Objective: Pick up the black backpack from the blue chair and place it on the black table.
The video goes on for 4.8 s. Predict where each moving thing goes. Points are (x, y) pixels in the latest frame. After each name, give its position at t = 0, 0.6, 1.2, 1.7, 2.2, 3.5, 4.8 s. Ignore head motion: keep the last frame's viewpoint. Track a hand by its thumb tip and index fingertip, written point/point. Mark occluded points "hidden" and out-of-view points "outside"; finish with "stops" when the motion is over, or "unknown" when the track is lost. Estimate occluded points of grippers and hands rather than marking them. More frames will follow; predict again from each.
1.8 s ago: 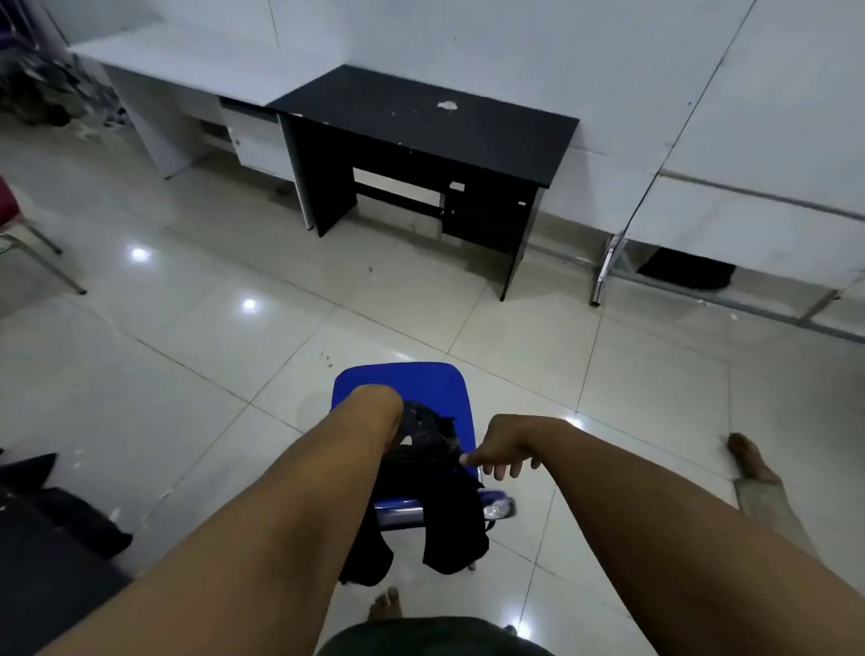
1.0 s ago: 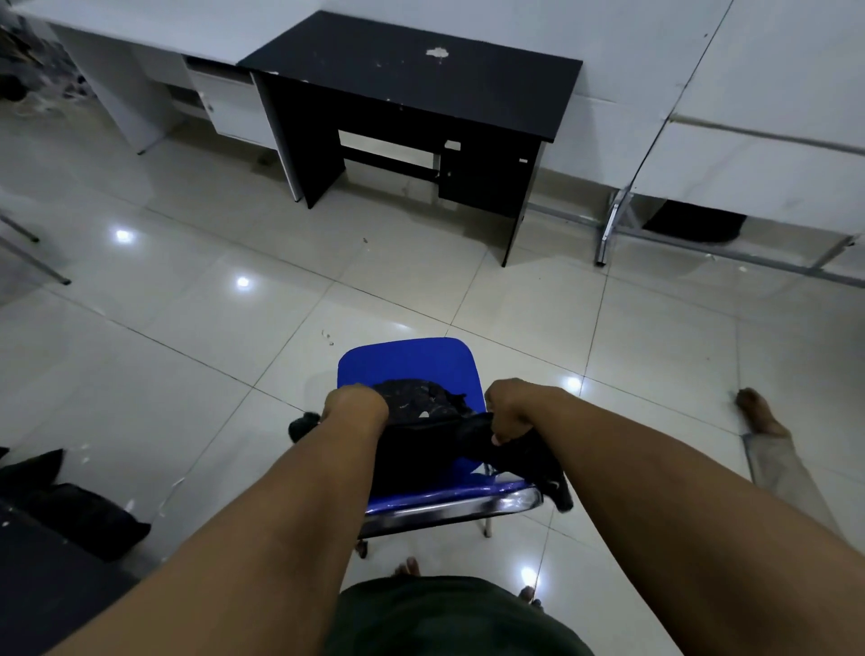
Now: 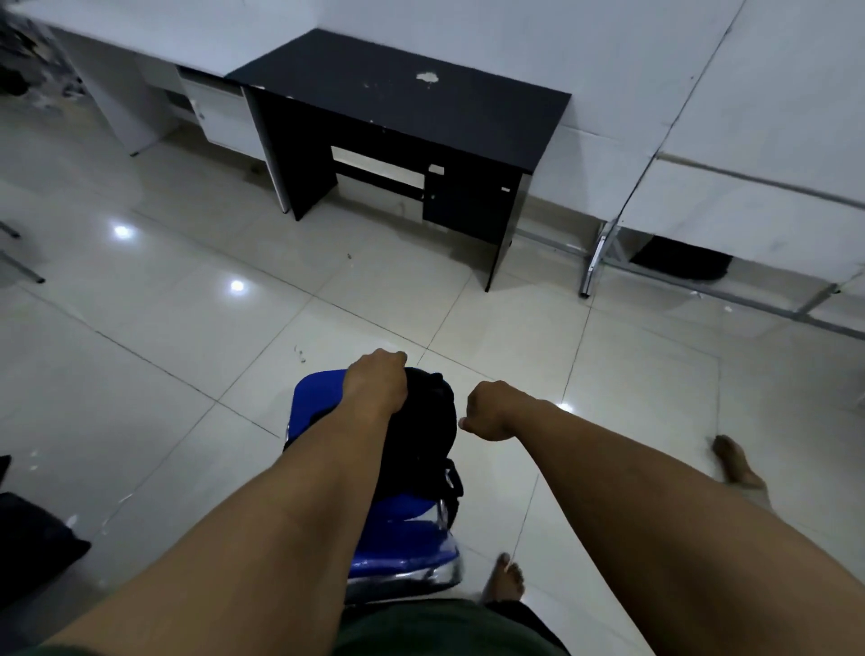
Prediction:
black Nike camo backpack: (412, 440) (468, 412) (511, 358) (528, 216) (539, 105) (534, 63) (547, 66)
left hand: (391, 378)/(394, 368) (457, 347)/(451, 339) (516, 262)/(507, 267) (539, 99)/(542, 113) outside outside outside
right hand: (461, 419)/(480, 422) (527, 380)/(537, 380) (522, 293)/(522, 287) (559, 137)/(563, 134) outside outside outside

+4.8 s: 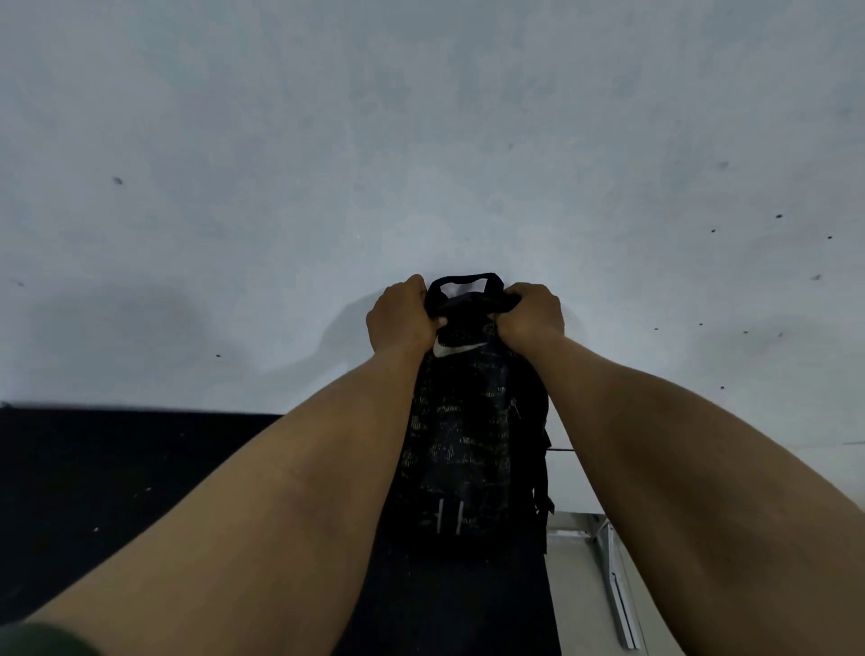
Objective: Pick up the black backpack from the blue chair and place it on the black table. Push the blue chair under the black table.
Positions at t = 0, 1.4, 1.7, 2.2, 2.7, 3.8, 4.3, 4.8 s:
black Nike camo backpack: (470, 419) (460, 427) (460, 419) (451, 378) stops
left hand: (444, 320)/(425, 306) (442, 328)/(422, 298) (458, 364)/(447, 350) (471, 573)/(456, 569) outside outside unknown
right hand: (495, 317)/(496, 299) (490, 326)/(515, 295) (486, 356)/(510, 331) (481, 559)/(488, 572) outside outside outside unknown

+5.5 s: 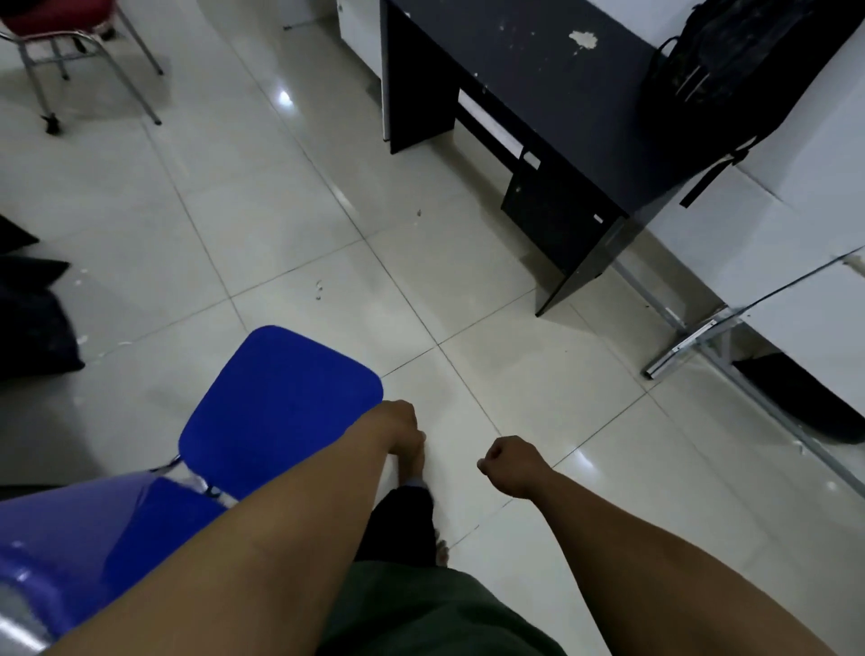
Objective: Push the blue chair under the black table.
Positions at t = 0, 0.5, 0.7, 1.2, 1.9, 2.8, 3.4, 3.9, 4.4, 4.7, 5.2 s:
blue chair with chrome frame: (257, 433) (257, 433) (257, 433) (257, 433) (26, 530) (86, 476) (140, 432) (194, 387) (223, 343) (225, 325) (234, 272)
left hand: (422, 432)/(406, 428) (366, 481)/(353, 465) (322, 501)/(315, 488) (174, 584)/(176, 574) outside/(15, 584) outside/(54, 524) (75, 513)/(118, 473) (147, 465)/(171, 428) (171, 419)/(187, 389) (183, 394)/(198, 367) (207, 332)/(219, 313)
right hand: (482, 460)/(491, 468) (430, 523)/(441, 529) (389, 542)/(401, 551) (173, 655)/(195, 638) outside/(61, 622) (69, 602)/(100, 561) (136, 544)/(166, 503) (199, 482)/(219, 450) (233, 424)/(248, 398) (241, 403)/(255, 375) (260, 342)/(271, 319)

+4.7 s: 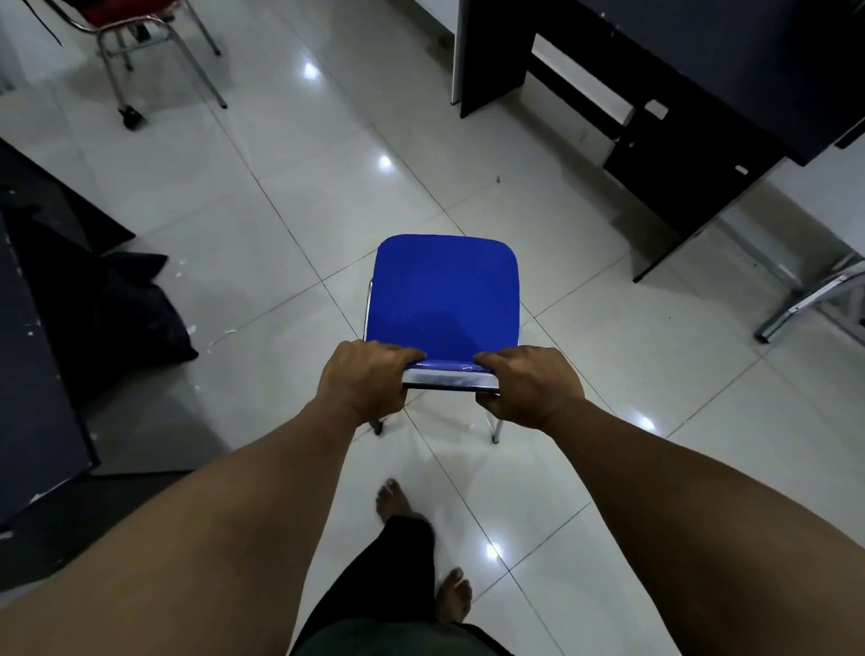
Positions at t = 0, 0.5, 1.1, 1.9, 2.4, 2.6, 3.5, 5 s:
blue chair with chrome frame: (443, 311) (440, 274) (436, 257) (431, 187) (428, 147) (425, 129) (427, 90) (456, 55)
left hand: (412, 382)/(419, 355) (422, 319)/(426, 298) (410, 288)/(417, 269) (403, 184)/(412, 173) (398, 130)/(406, 115) (391, 106)/(401, 94) (382, 44)/(390, 39) outside
right hand: (475, 389)/(475, 361) (476, 326)/(474, 302) (467, 295)/(469, 277) (459, 188)/(462, 178) (447, 129)/(452, 122) (438, 105)/(445, 99) (419, 50)/(434, 55) (413, 16)/(423, 8)

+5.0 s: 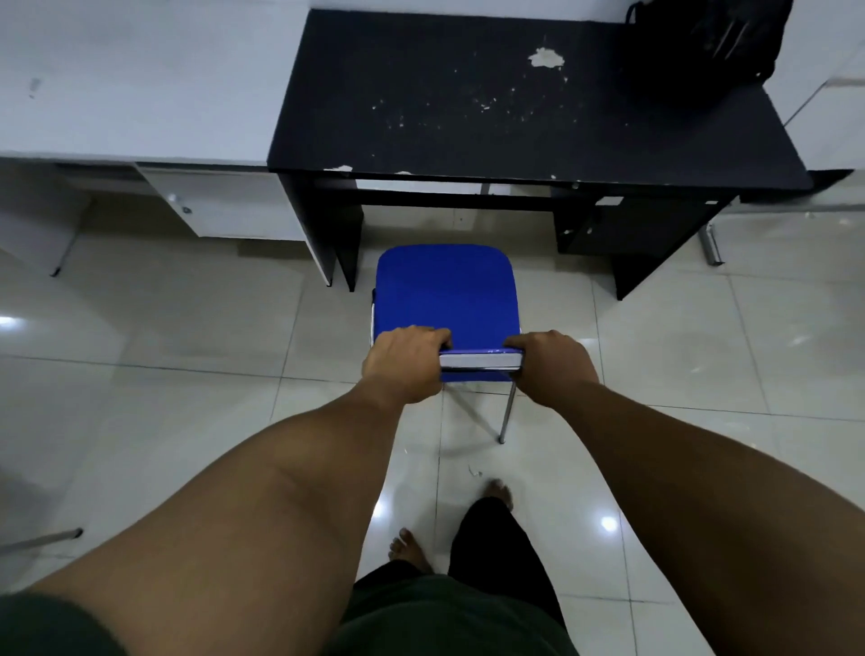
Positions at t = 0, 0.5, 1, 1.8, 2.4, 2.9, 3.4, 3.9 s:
blue chair with chrome frame: (446, 308) (443, 236) (446, 187) (455, 167) (468, 170) (472, 170) (469, 170) (457, 164)
left hand: (436, 370)/(445, 349) (432, 291)/(441, 275) (431, 226)/(440, 210) (425, 165)/(435, 156) (441, 171)/(451, 162) (446, 169)/(454, 159) (443, 169)/(453, 158) (424, 157)/(431, 150)
right hand: (509, 371)/(504, 352) (503, 293)/(495, 278) (497, 222)/(486, 211) (487, 166)/(481, 157) (506, 169)/(495, 157) (511, 173)/(498, 160) (508, 176)/(495, 161) (505, 161)/(506, 158)

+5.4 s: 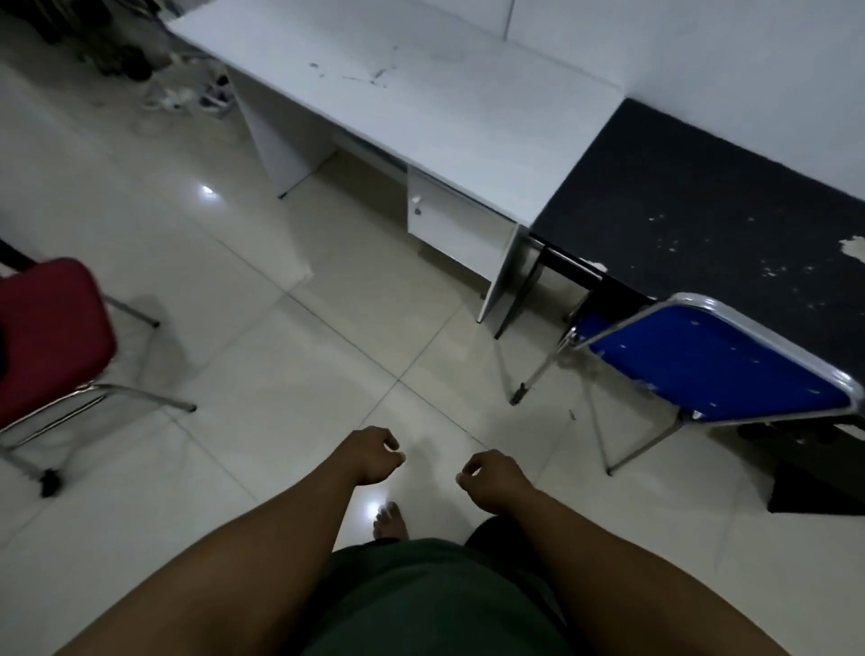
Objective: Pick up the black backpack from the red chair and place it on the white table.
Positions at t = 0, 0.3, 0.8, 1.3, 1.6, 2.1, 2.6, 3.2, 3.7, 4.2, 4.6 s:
left hand: (405, 454)/(395, 447) (331, 471)/(322, 465) (236, 426)/(230, 428) (187, 379)/(187, 384) (131, 379)/(136, 380) (44, 400)/(57, 397) outside outside outside outside outside
right hand: (458, 474)/(467, 478) (409, 481)/(420, 479) (315, 402)/(331, 404) (273, 366)/(295, 371) (201, 361)/(226, 369) (105, 384)/(133, 393) (4, 434)/(33, 443) outside outside outside outside

